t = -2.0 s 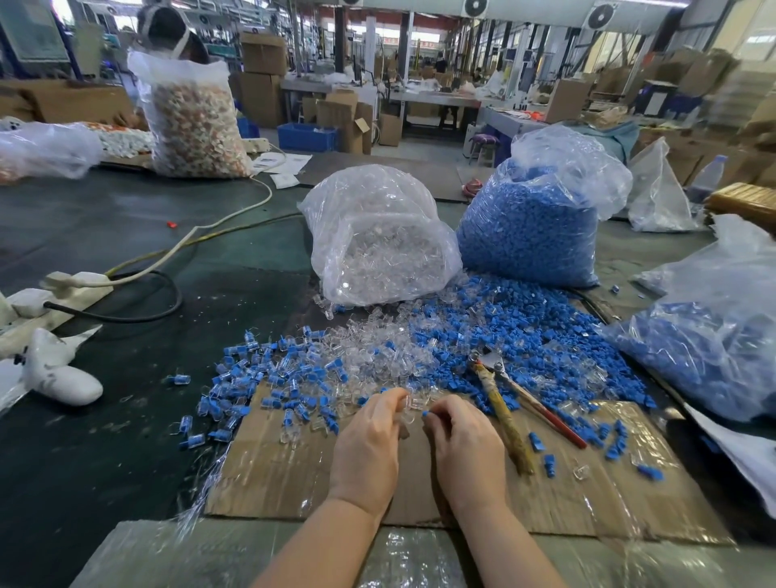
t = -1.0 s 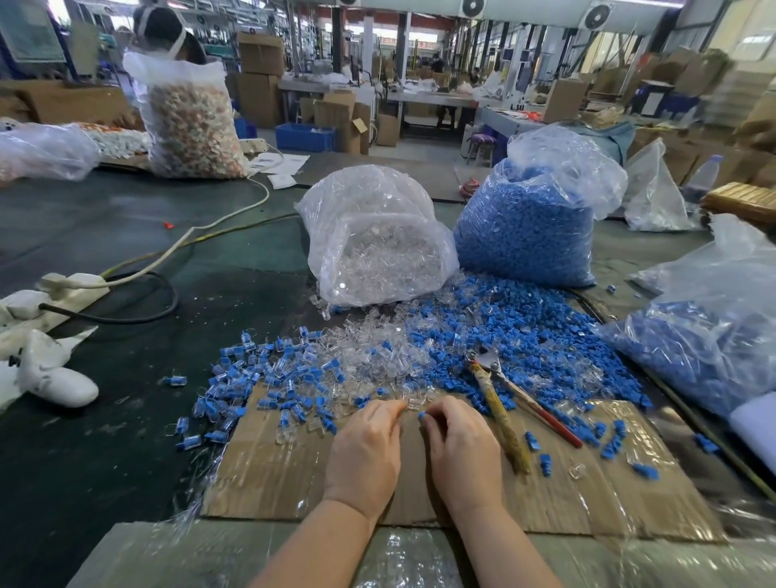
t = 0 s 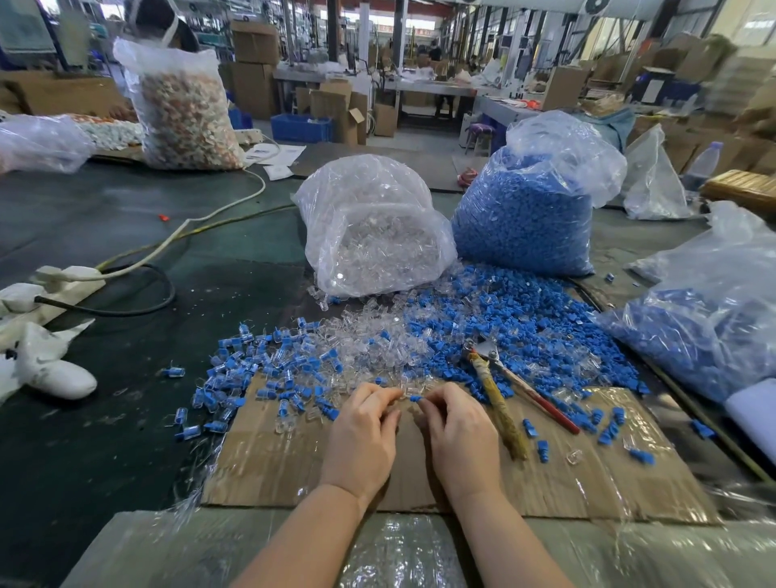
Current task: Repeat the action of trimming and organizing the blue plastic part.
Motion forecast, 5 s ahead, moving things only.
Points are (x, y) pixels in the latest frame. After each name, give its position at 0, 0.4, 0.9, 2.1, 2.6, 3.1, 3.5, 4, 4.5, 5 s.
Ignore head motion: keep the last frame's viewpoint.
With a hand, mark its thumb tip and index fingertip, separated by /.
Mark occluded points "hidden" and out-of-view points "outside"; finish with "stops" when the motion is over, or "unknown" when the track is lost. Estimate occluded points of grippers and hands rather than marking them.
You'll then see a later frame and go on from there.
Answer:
pliers with red and yellow handles: (503, 386) (503, 386) (503, 386) (503, 386) (493, 379) (490, 373) (417, 388) (413, 391) stops
small blue plastic part: (415, 398) (414, 397) (401, 404) (398, 409) (396, 410) (393, 388) (372, 351) (365, 355) (367, 353) (369, 360)
left hand: (398, 403)/(405, 379) (398, 401)/(404, 388) (388, 398)/(393, 391) (390, 402)/(403, 391) (391, 405)/(396, 397) (386, 386)/(387, 376) (363, 350)/(361, 342) (355, 349)/(352, 340) (358, 350)/(351, 342) (361, 353)/(352, 344)
right hand: (421, 398)/(424, 406) (420, 397)/(424, 406) (409, 408)/(414, 415) (407, 413)/(412, 413) (469, 391)/(503, 368) (485, 378)/(508, 378) (421, 391)/(421, 406) (426, 429)/(412, 414) (436, 432)/(401, 415) (437, 433)/(403, 412)

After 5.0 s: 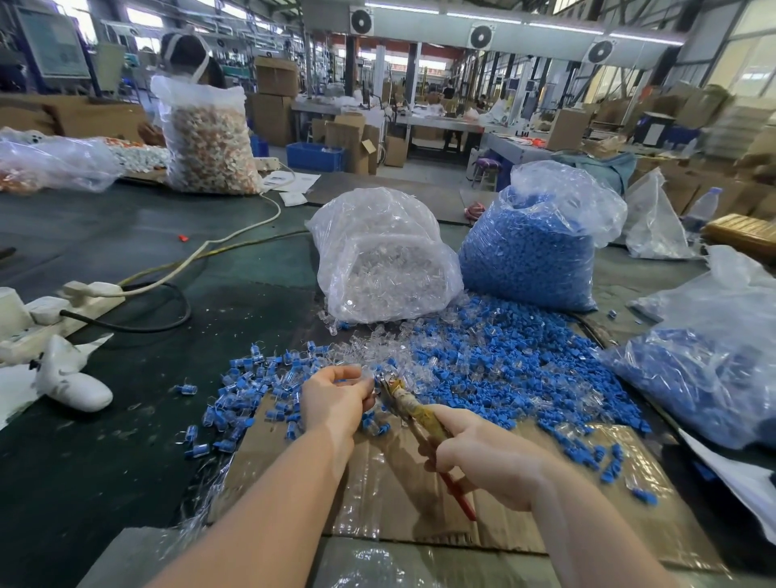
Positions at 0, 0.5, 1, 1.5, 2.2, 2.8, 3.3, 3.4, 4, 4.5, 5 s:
pliers with red and yellow handles: (423, 423) (424, 427) (434, 416) (501, 410) (514, 416) stops
small blue plastic part: (464, 442) (464, 442) (464, 442) (464, 442) (464, 442) hidden hidden hidden (425, 421) (414, 427) (414, 427)
left hand: (369, 379)/(360, 370) (370, 387)/(365, 378) (359, 373)/(353, 368) (311, 380)/(321, 367) (417, 417)/(417, 381) (412, 426)/(421, 412) (413, 424)/(423, 415) (410, 423)/(421, 415) (409, 424)/(413, 419) (408, 426)/(417, 420) (406, 425)/(414, 412)
right hand: (441, 463)/(408, 439) (424, 456)/(399, 431) (428, 457)/(412, 409) (487, 417)/(504, 385) (452, 437)/(459, 438) (437, 419)/(436, 418) (436, 424)/(434, 425) (435, 424)/(433, 425) (429, 423)/(431, 425) (417, 431)/(424, 440) (417, 436)/(421, 423)

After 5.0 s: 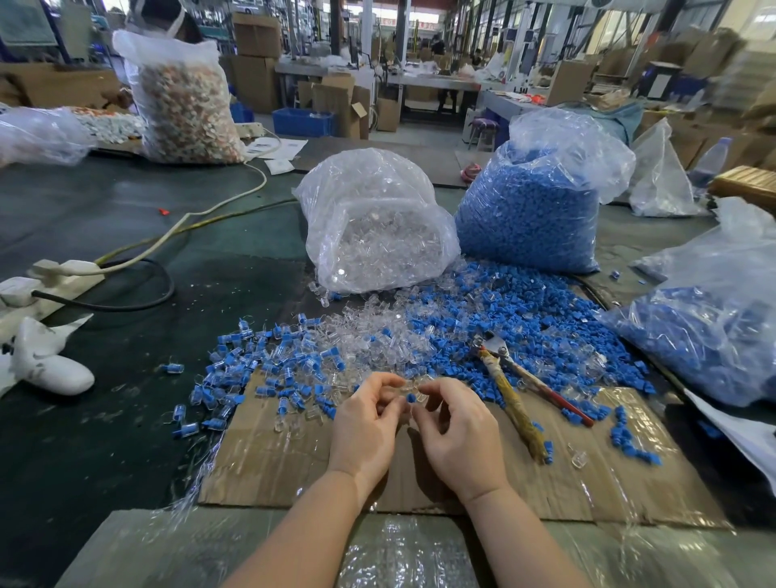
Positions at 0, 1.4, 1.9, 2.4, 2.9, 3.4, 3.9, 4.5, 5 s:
pliers with red and yellow handles: (515, 384) (515, 384) (508, 378) (508, 379) (501, 382) (486, 368) (432, 388) stops
small blue plastic part: (411, 398) (412, 399) (409, 399) (405, 391) (401, 384) (393, 367) (386, 352) stops
left hand: (403, 395)/(411, 383) (406, 395)/(413, 392) (405, 393)/(410, 391) (401, 389)/(406, 383) (394, 383)/(397, 376) (394, 367)/(396, 360) (378, 352)/(380, 346) (376, 353)/(378, 348) (378, 347)/(381, 345)
right hand: (415, 406)/(418, 393) (415, 412)/(403, 391) (495, 377)/(534, 361) (490, 391)/(529, 380) (491, 392)/(524, 382) (475, 371)/(488, 376) (430, 405)/(427, 411) (443, 426)/(428, 413) (447, 427)/(423, 414)

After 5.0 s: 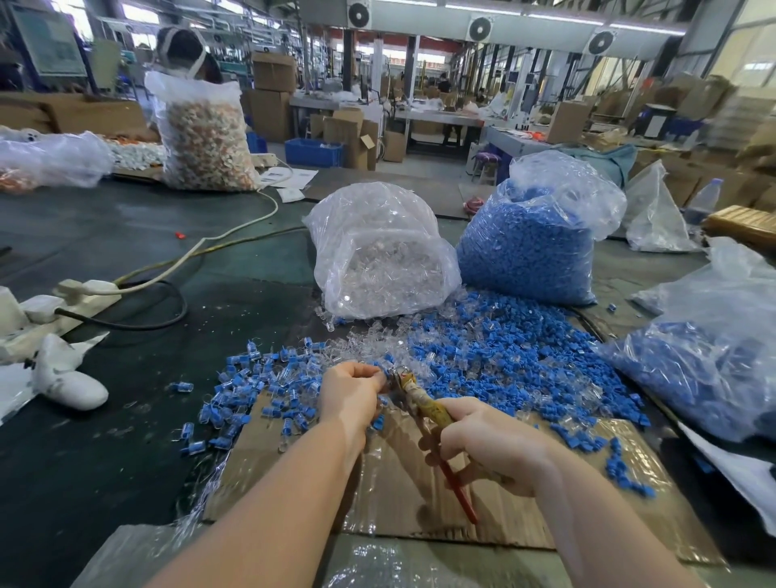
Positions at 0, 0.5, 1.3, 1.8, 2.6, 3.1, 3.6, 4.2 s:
pliers with red and yellow handles: (429, 416) (431, 419) (497, 405) (511, 412) stops
left hand: (380, 372)/(383, 370) (384, 377)/(386, 372) (294, 377)/(298, 359) (416, 411)/(424, 390) (413, 428)/(422, 400) (414, 427)/(419, 413) (400, 421)/(409, 399) (400, 419)/(410, 409)
right hand: (444, 453)/(422, 439) (439, 453)/(428, 449) (481, 410)/(515, 378) (468, 410)/(485, 376) (445, 425)/(438, 407) (444, 424)/(442, 428) (431, 432)/(432, 425) (423, 432)/(423, 437)

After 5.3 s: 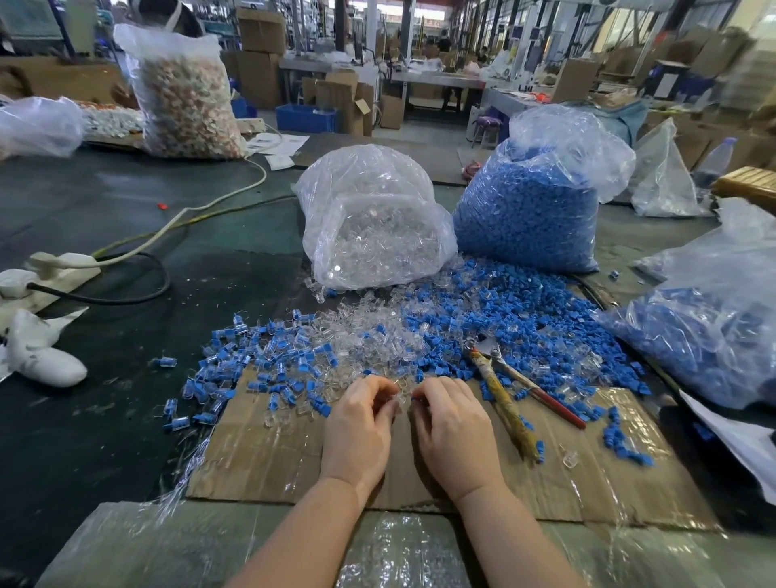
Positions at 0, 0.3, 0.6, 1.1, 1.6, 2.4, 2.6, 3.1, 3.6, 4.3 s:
right hand: (419, 397)/(420, 407) (419, 400)/(420, 406) (421, 395)/(419, 407) (416, 405)/(417, 404) (414, 397)/(418, 401) (407, 408)/(418, 413) (406, 407)/(414, 406) (393, 411)/(400, 394) stops

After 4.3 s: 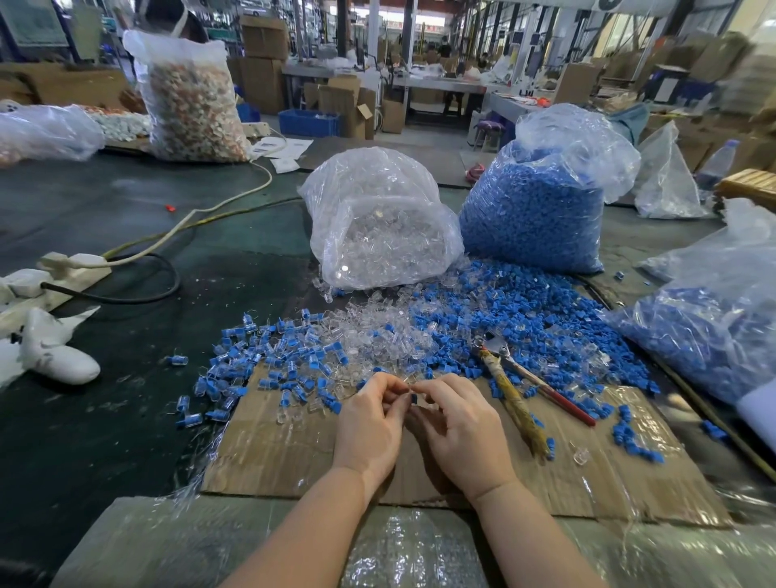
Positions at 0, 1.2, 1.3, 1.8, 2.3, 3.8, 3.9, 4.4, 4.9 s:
pliers with red and yellow handles: (518, 382) (501, 379) (474, 378) (441, 412) (442, 418) (443, 428) stops
small blue plastic part: (413, 398) (406, 386) (404, 383) (398, 371) (396, 375) (400, 382) (401, 382) hidden hidden
left hand: (409, 392)/(415, 393) (400, 386)/(405, 383) (396, 378)/(400, 375) (390, 368)/(393, 368) (388, 371)/(393, 372) (391, 375)/(396, 377) (391, 376)/(396, 378) (391, 376)/(398, 380) (388, 375)/(395, 374)
right hand: (408, 408)/(413, 392) (484, 372)/(513, 388) (462, 378)/(479, 409) (438, 413)/(446, 429) (464, 464)/(440, 445) (456, 472)/(432, 452) (456, 472)/(432, 453) (451, 460)/(421, 421) (450, 479)/(423, 404)

